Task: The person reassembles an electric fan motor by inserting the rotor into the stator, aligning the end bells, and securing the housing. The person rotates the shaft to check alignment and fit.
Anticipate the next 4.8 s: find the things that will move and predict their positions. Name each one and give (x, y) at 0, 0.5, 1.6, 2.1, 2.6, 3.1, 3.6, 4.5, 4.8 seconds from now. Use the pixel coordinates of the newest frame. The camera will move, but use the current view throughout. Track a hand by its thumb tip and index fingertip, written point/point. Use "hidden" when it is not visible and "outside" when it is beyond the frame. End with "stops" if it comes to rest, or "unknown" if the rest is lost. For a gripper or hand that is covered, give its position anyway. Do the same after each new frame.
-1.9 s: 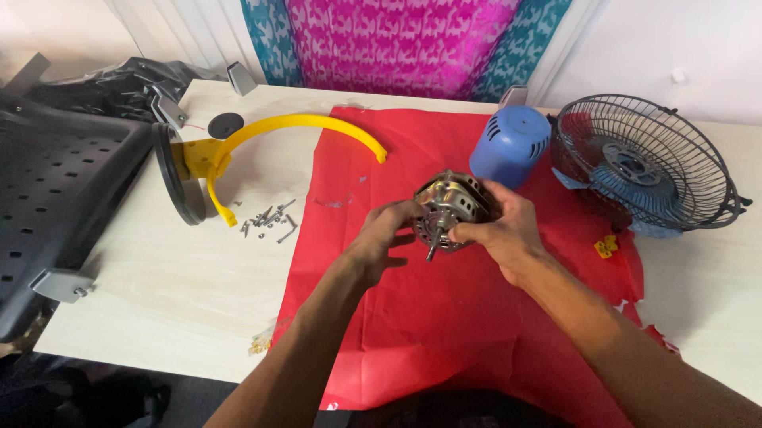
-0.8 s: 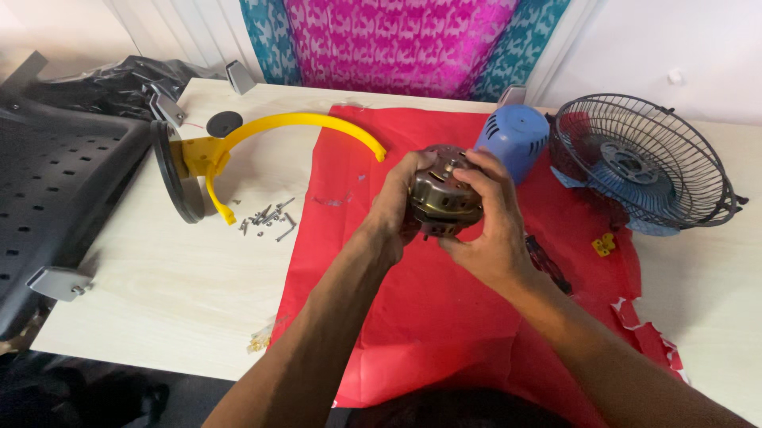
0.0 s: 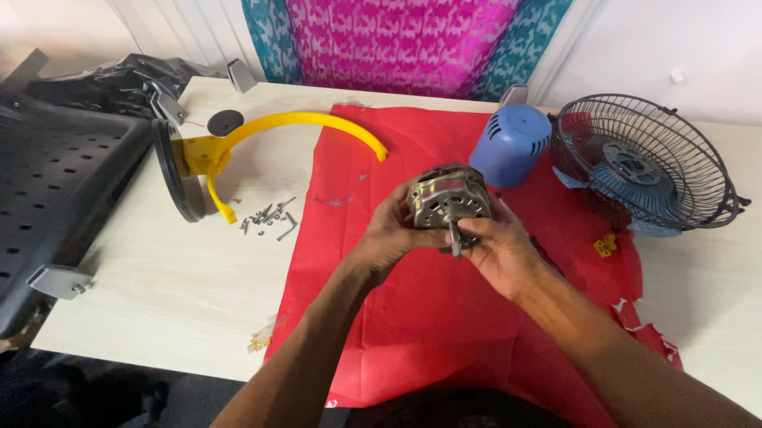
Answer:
metal fan motor with shaft: (450, 206) (439, 223) (441, 220) (437, 229) (437, 233) (436, 234) (437, 231) (438, 230) (429, 221)
left hand: (448, 241)/(437, 186) (444, 245)/(421, 199) (437, 248)/(431, 199) (428, 228)/(424, 216) (427, 235)/(425, 219) (424, 235)/(420, 223) (425, 233)/(410, 224) (441, 237)/(410, 215) (431, 233)/(401, 210)
right hand: (465, 220)/(457, 188) (464, 218)/(433, 229) (463, 220)/(456, 218) (453, 217)/(445, 236) (452, 226)/(449, 240) (449, 229)/(451, 250) (455, 227)/(453, 244) (464, 230)/(451, 236) (456, 226)/(443, 229)

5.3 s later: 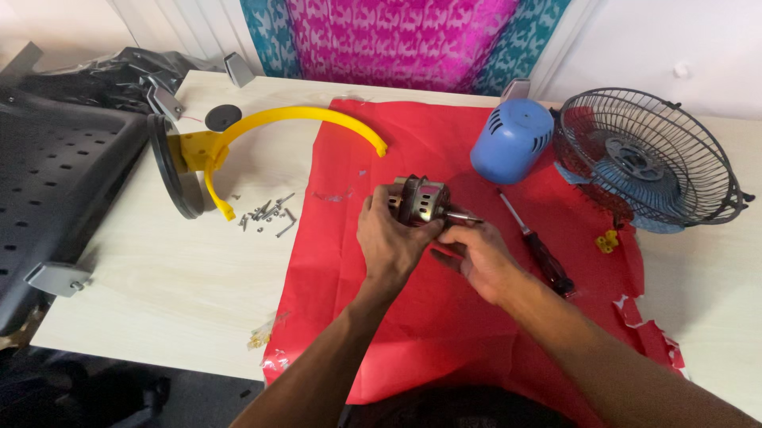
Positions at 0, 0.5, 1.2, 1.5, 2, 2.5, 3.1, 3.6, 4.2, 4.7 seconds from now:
metal fan motor with shaft: (420, 202) (434, 195) (433, 178) (432, 181) (466, 186) (469, 193) (470, 193) (466, 196) stops
left hand: (438, 224)/(403, 193) (456, 224)/(399, 180) (422, 192)/(407, 171) (421, 189)/(414, 175) (390, 163)/(408, 160) (431, 162)/(449, 166) (406, 149)/(447, 161) (398, 148)/(453, 166) (392, 148)/(450, 170) (385, 148)/(444, 171)
right hand: (441, 232)/(433, 214) (448, 207)/(462, 175) (461, 180)/(467, 163) (468, 171)/(473, 157) (473, 183)/(432, 187) (470, 188)/(440, 202) (471, 195)/(450, 212) (469, 190)/(443, 203) (467, 190)/(440, 204) (466, 185)/(436, 202)

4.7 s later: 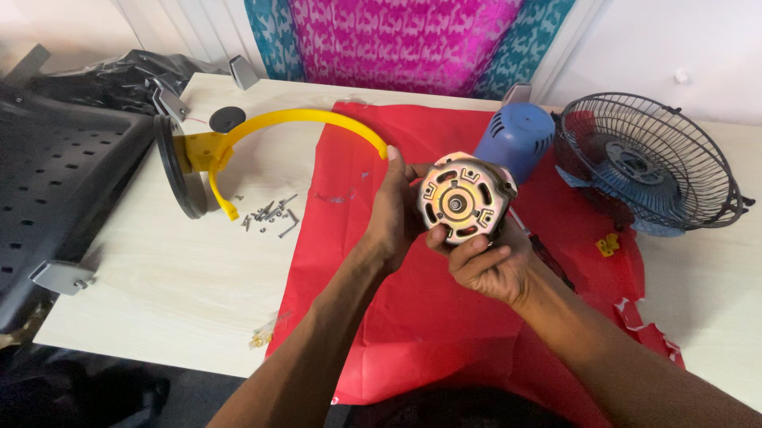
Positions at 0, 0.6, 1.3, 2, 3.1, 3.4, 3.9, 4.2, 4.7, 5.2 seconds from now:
metal fan motor with shaft: (463, 199) (454, 209) (433, 217) (431, 208) (424, 205) (430, 213) stops
left hand: (387, 149)/(445, 173) (419, 165)/(443, 169) (399, 184)/(424, 193) (395, 172)/(445, 185) (388, 168)/(430, 178) (400, 176)/(415, 186) (394, 168)/(435, 189) (389, 175)/(427, 191) stops
right hand: (467, 186)/(437, 203) (493, 188)/(443, 199) (471, 199)/(449, 201) (473, 193)/(456, 180) (459, 199)/(454, 170) (407, 249)/(440, 168) (416, 240)/(438, 179) (421, 246)/(431, 173) (422, 261)/(440, 156) (424, 263)/(449, 144)

